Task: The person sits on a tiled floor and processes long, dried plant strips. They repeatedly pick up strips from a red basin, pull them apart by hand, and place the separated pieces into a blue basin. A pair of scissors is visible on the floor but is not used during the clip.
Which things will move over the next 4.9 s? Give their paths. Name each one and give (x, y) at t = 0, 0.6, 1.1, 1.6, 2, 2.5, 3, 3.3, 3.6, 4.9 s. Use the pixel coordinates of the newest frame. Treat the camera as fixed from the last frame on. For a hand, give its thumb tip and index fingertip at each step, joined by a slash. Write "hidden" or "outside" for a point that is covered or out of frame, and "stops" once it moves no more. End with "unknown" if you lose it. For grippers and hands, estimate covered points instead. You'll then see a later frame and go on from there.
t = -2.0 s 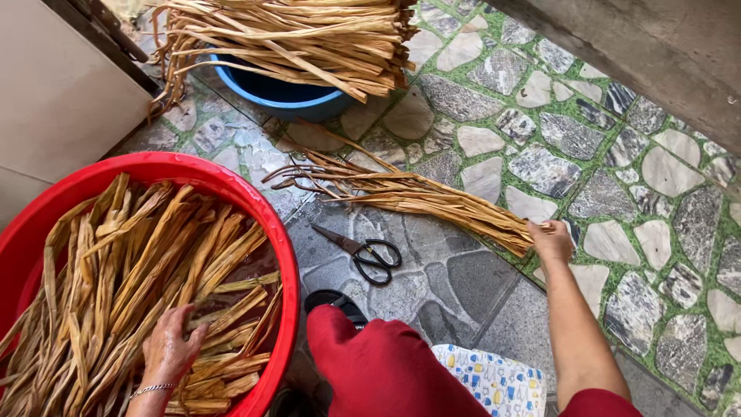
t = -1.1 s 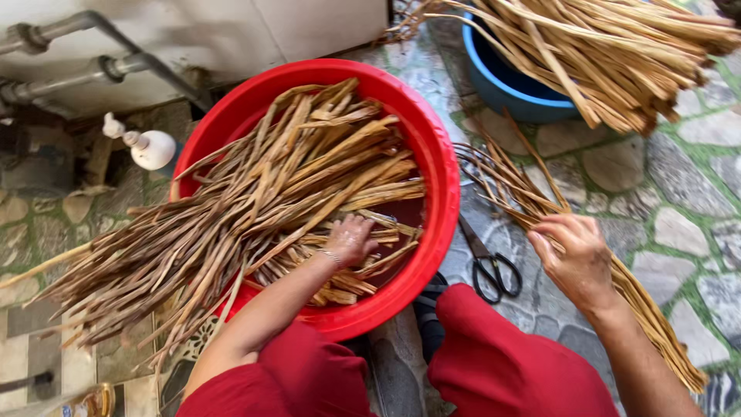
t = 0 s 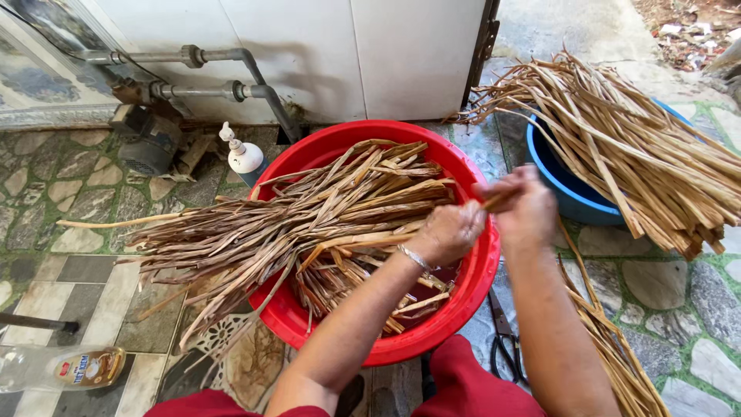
bundle of dried plant strips: (399, 237) (484, 249) (488, 269) (504, 275) (459, 268) (459, 312) (449, 291) (448, 289) (448, 287) (460, 269)
left hand: (483, 214)/(473, 220) (471, 264)/(461, 271) (456, 290)/(445, 295) (430, 308)/(421, 311) (375, 302)/(364, 305) (396, 243)/(396, 241) (412, 285)/(417, 279) (437, 251)/(431, 239) (437, 229)/(442, 238) (446, 278)/(438, 283)
right hand: (531, 169)/(521, 174) (572, 158)/(566, 162) (605, 167)/(599, 167) (666, 183)/(655, 184) (617, 179)/(606, 181) (468, 219)/(461, 226) (457, 212)/(446, 211) (446, 217)/(438, 215) (441, 216)/(429, 218) (517, 181)/(514, 182)

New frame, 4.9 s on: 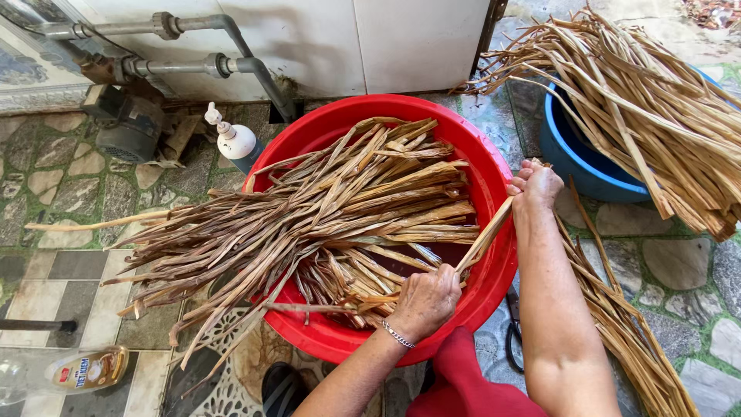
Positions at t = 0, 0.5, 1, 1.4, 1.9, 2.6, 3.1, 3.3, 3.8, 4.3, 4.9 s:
bundle of dried plant strips: (469, 261) (462, 279) (463, 250) (466, 301) (459, 292) (500, 251) (479, 263) (487, 258) (499, 300) (491, 290) (467, 268)
left hand: (456, 275)/(447, 280) (456, 308)/(446, 315) (357, 273)/(348, 275) (425, 280)/(424, 268) (444, 226)/(448, 233) (478, 251)/(469, 257) (433, 299)/(426, 298) (407, 297)/(399, 298) (417, 249)/(420, 250) (442, 230)/(442, 234) (469, 224)/(464, 228)
right hand: (527, 163)/(524, 164) (573, 164)/(570, 166) (558, 159)/(554, 165) (463, 225)/(472, 229) (461, 222)/(448, 215) (575, 153)/(568, 158) (606, 166)/(600, 169) (644, 161)/(637, 163) (516, 206)/(507, 217) (497, 216)/(488, 217) (484, 190)/(479, 190)

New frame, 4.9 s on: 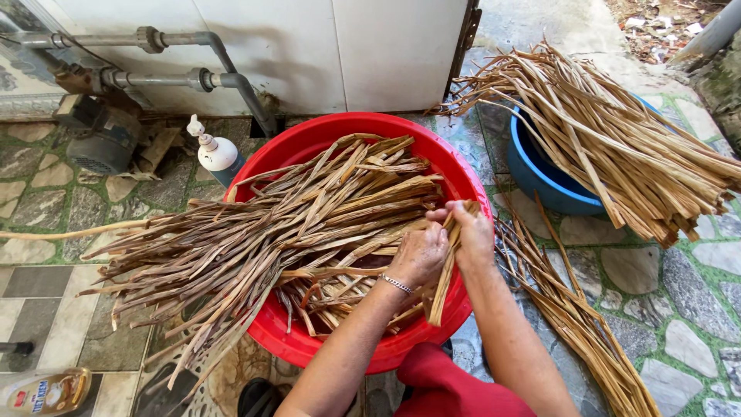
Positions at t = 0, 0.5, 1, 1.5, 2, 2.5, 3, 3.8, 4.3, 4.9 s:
bundle of dried plant strips: (443, 278) (471, 243) (494, 248) (450, 274) (450, 295) (441, 288) (436, 281) (452, 236) (484, 244) (469, 270)
left hand: (443, 236)/(439, 240) (434, 269)/(428, 272) (377, 290)/(369, 297) (377, 252)/(377, 256) (391, 268)/(393, 268) (410, 245)/(412, 254) (434, 231)/(431, 235) (438, 252)/(430, 253) (412, 305)/(404, 303) (363, 258)/(365, 256)
right hand: (457, 204)/(452, 204) (527, 168)/(522, 170) (637, 164)/(631, 159) (481, 198)/(478, 206) (458, 223)/(454, 226) (440, 223)/(434, 218) (442, 209)/(429, 208) (485, 170)/(477, 174) (597, 171)/(590, 170) (488, 187)/(486, 198)

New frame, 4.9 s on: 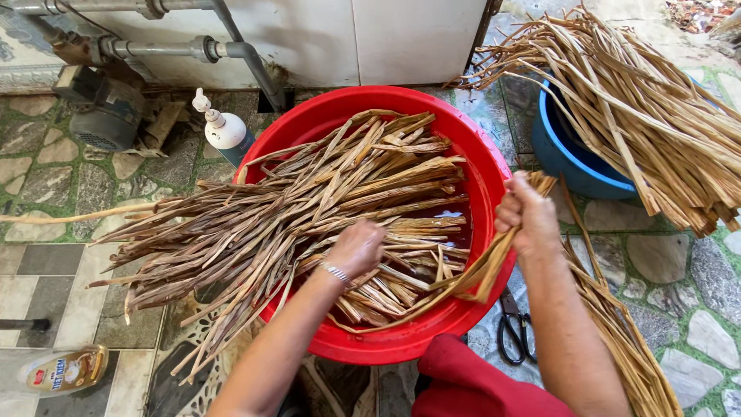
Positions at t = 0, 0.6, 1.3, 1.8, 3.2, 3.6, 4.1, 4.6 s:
bundle of dried plant strips: (489, 264) (466, 269) (468, 260) (484, 227) (528, 216) (460, 244) (465, 258) (460, 248)
left hand: (373, 245)/(375, 243) (436, 217)/(433, 217) (483, 199)/(487, 193) (501, 193)/(489, 199) (359, 279)/(355, 275) (401, 220)/(403, 216) (404, 226)/(411, 226) (431, 230)/(436, 242)
right hand: (514, 175)/(511, 187) (484, 205)/(472, 205) (497, 183)/(482, 186) (544, 133)/(534, 137) (690, 116)/(690, 122) (487, 177)/(487, 181) (470, 206)/(470, 202) (468, 189)/(460, 184)

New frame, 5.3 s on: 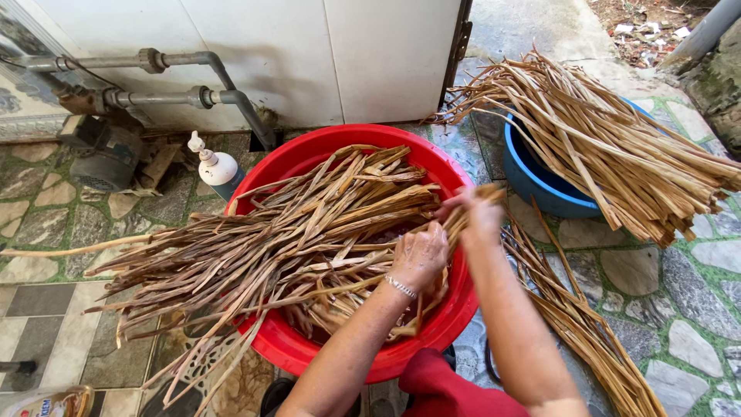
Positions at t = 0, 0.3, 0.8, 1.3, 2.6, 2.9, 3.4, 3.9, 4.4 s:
bundle of dried plant strips: (446, 237) (482, 236) (497, 240) (474, 266) (463, 261) (483, 235) (502, 237) (479, 214) (433, 272)
left hand: (443, 242)/(436, 243) (446, 268)/(437, 272) (395, 317)/(387, 319) (363, 270)/(374, 265) (468, 215)/(463, 218) (470, 242)/(462, 247) (405, 293)/(395, 298) (377, 284)/(379, 237) (379, 301)/(383, 275)
right hand: (468, 188)/(467, 190) (537, 167)/(531, 166) (618, 182)/(618, 179) (509, 198)/(501, 204) (479, 196)/(468, 197) (524, 174)/(519, 179) (637, 161)/(631, 164) (550, 137)/(537, 144) (403, 282)/(384, 274)

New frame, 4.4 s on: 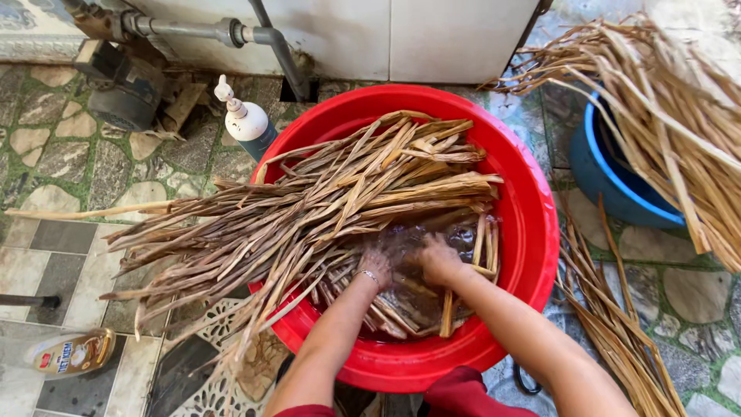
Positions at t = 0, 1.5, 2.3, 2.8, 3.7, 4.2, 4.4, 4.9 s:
bundle of dried plant strips: (469, 266) outside outside (717, 407) stops
single dried plant strip: hidden hidden hidden hidden (495, 236) (512, 225) (517, 234) (496, 279)
left hand: (398, 280)/(405, 253) (399, 270)/(400, 244) (384, 275)/(388, 257) (419, 257)/(419, 253) (495, 246)/(495, 240) (518, 232)/(507, 232) (519, 247)/(506, 250) (491, 301)/(480, 299)
right hand: (428, 266)/(408, 254) outside outside outside (512, 227)/(490, 222) (538, 194)/(528, 195) (569, 179)/(563, 182) (647, 202)/(642, 198)

